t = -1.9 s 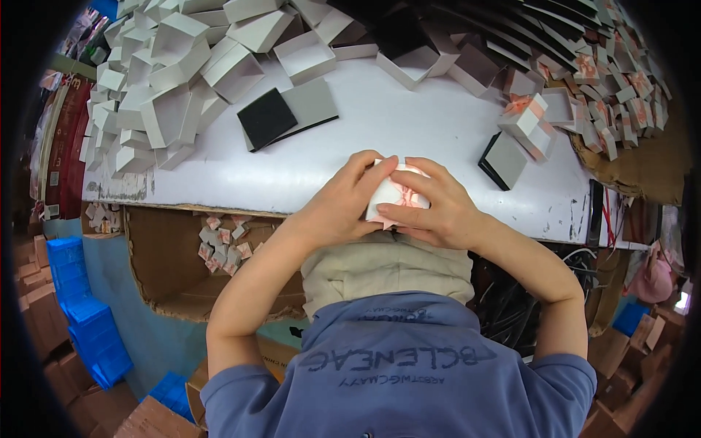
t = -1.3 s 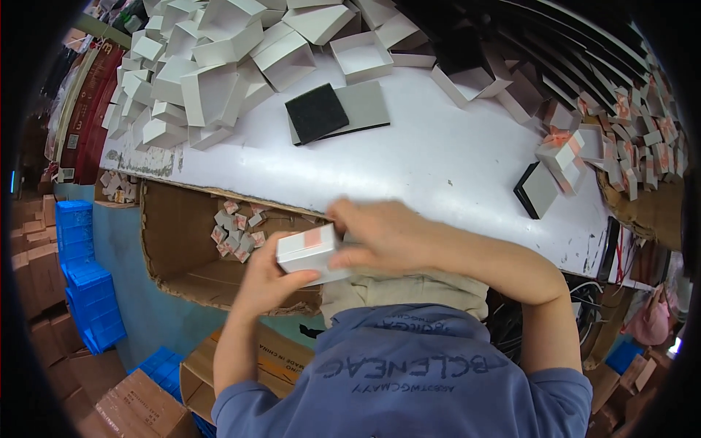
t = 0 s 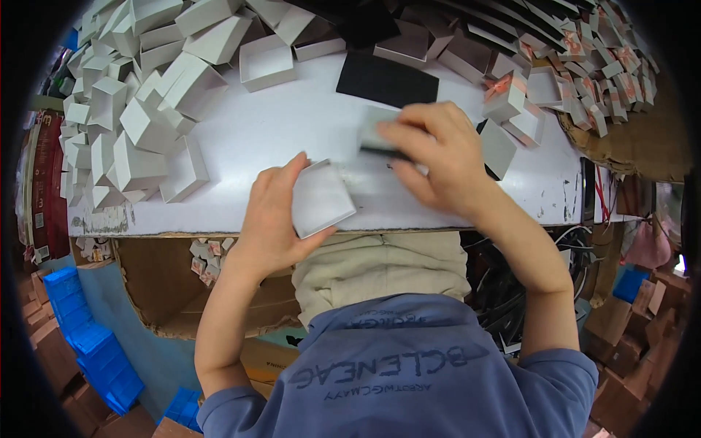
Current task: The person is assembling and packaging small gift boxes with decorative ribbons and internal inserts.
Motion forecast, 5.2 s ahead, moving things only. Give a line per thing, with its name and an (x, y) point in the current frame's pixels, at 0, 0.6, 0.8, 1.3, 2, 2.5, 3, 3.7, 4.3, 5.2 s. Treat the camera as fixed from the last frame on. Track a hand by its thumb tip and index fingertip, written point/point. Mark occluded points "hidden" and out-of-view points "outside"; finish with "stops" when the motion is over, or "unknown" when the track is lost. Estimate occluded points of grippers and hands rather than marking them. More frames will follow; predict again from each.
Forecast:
white box base: (321, 198) (338, 194) (336, 194) (345, 192) (359, 207) (310, 281) hidden hidden hidden hidden
grey and black foam insert: (386, 134) (343, 190) (342, 189) (344, 188) hidden hidden hidden hidden hidden hidden
white lid with pink bow: (505, 96) (505, 100) (480, 131) (477, 101) (358, 188) (308, 262) hidden hidden hidden hidden
white box base: (184, 170) (184, 170) (184, 170) (184, 170) (184, 170) (184, 170) (193, 175) (371, 210) (364, 211) (241, 275)
grey and black foam insert: (364, 77) (364, 77) (364, 77) (364, 77) (364, 77) (364, 77) (377, 105) (375, 185) (360, 208) hidden
white lid with pink bow: (526, 124) (526, 124) (526, 124) (526, 124) (526, 124) (526, 124) (526, 124) (526, 124) (423, 160) (226, 264)
grey and black foam insert: (413, 87) (413, 87) (413, 87) (413, 87) (413, 87) (413, 87) (425, 127) (426, 121) (426, 121) (416, 117)
left hand: (326, 226)/(309, 154) (338, 234)/(359, 198) (329, 230)/(355, 193) (337, 225)/(351, 183) (350, 223)/(357, 156) (310, 292)/(292, 256) (201, 207)/(193, 198) (379, 244)/(364, 160) (356, 242)/(354, 187) (250, 294)/(211, 263)
right hand: (405, 160)/(392, 130) (497, 103)/(503, 74) (488, 107)/(497, 87) (472, 123)/(484, 103) (359, 222)/(362, 140) (352, 308)/(329, 257) (397, 104)/(395, 76) (386, 223)/(366, 214) (435, 128)/(430, 113) (410, 129)/(427, 108)

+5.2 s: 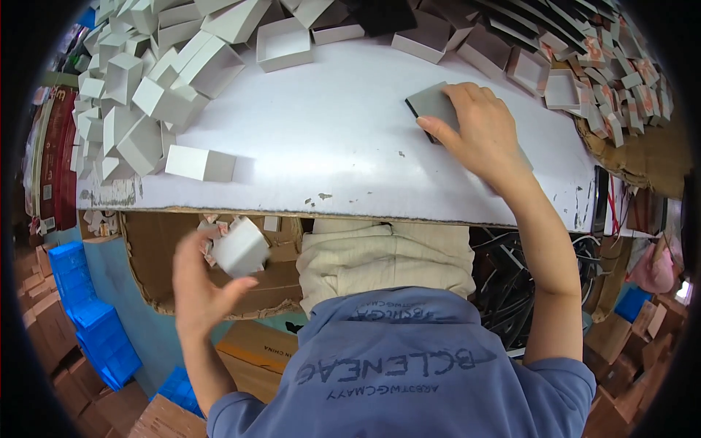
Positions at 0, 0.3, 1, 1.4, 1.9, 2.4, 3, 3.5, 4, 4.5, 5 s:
white box base: (200, 164) (227, 159) (339, 179) (349, 178) (372, 184) (216, 225) hidden hidden hidden hidden hidden
grey and black foam insert: (432, 108) (432, 97) (340, 177) (345, 177) hidden hidden hidden hidden hidden hidden hidden
white lid with pink bow: (528, 72) (528, 72) (534, 69) (479, 116) (371, 168) (213, 219) hidden hidden hidden hidden hidden
white box base: hidden hidden (168, 95) (168, 95) (168, 95) (168, 95) (347, 168) (369, 178) (341, 171) (388, 186) (383, 179)
grey and black foam insert: (509, 164) (509, 164) (509, 164) (509, 164) (509, 164) (500, 154) (460, 90) (377, 158) (343, 170) hidden hidden
white lid with pink bow: (562, 91) (562, 91) (562, 91) (562, 91) (562, 91) (562, 91) (562, 91) (562, 91) (562, 89) (389, 155) (384, 159)
left hand: (251, 273)/(215, 239) (247, 185)/(223, 143) (330, 220)/(357, 191) (338, 212)/(365, 177) (366, 212)/(369, 136) (219, 176)/(172, 106) (344, 188)/(373, 118) (366, 206)/(365, 120) (341, 218)/(357, 181) (373, 213)/(346, 118) (371, 203)/(377, 123)
right hand: (425, 119)/(443, 100) (438, 124)/(449, 112) (515, 90)/(518, 80) (507, 102)/(501, 89) (377, 155)/(375, 134) (489, 184)/(508, 134) (469, 112)/(465, 85) (381, 211)/(382, 204) (531, 104)/(537, 101) (389, 137)/(386, 123) (403, 208)/(392, 129)

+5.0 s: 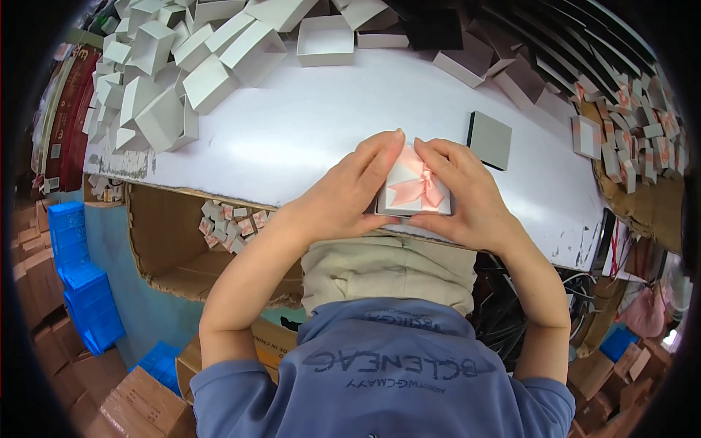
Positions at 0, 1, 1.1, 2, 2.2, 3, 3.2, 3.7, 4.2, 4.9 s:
white box base: (168, 120) (311, 143) (344, 164) (384, 185) (378, 180) (432, 207) (374, 208) (208, 196) stops
grey and black foam insert: (490, 140) (449, 136) (436, 147) (388, 183) (384, 180) hidden hidden hidden hidden hidden
white lid with pink bow: (586, 137) (586, 137) (586, 137) (578, 123) (576, 123) (441, 196) (373, 201) (198, 193) stops
white box base: (325, 41) (325, 41) (325, 41) (325, 41) (325, 41) (325, 41) (325, 41) (320, 48) (354, 170) (384, 186)
grey and black foam insert: hidden hidden hidden hidden hidden hidden hidden (445, 102) (431, 149) (374, 187)
black foam strip: hidden hidden hidden (432, 28) (432, 28) (432, 28) (432, 28) (423, 46) (408, 71) (409, 83)
left hand: (387, 215)/(408, 140) (292, 174)/(278, 173) (338, 196)/(322, 195) (383, 222)/(392, 182) (379, 214)/(384, 176) (412, 221)/(443, 161) (352, 234)/(361, 162) (308, 79)/(307, 62) (340, 204)/(340, 171) (367, 226)/(389, 204)
right hand: (418, 225)/(420, 147) (465, 179)/(462, 158) (465, 180)/(462, 161) (546, 144)/(557, 134) (551, 136)/(571, 122) (431, 234)/(435, 181) (430, 184)/(427, 122) (451, 129)/(445, 112) (447, 157)/(441, 148) (573, 77)/(596, 85)

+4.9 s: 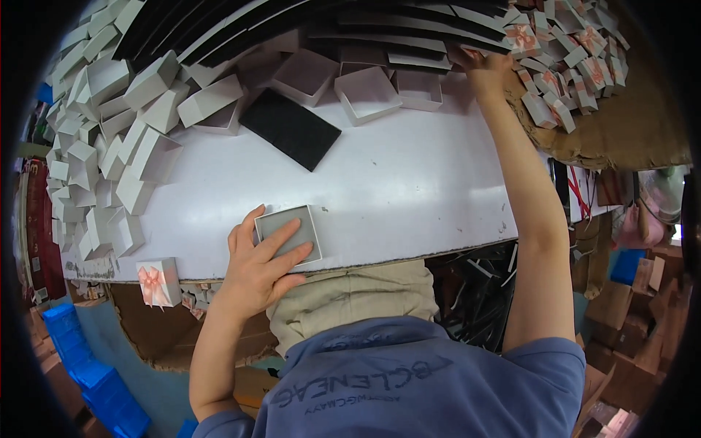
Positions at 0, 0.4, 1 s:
white box base: (288, 237) (295, 235) (329, 246)
white lid with pink bow: (473, 55) (490, 106) (333, 230)
white lid with pink bow: hidden (468, 127) (497, 184)
left hand: (295, 272)/(304, 248) (303, 265)/(287, 224) (326, 262)/(327, 202)
right hand: (464, 43)/(492, 40) (468, 123)/(502, 103) (362, 259)/(335, 219)

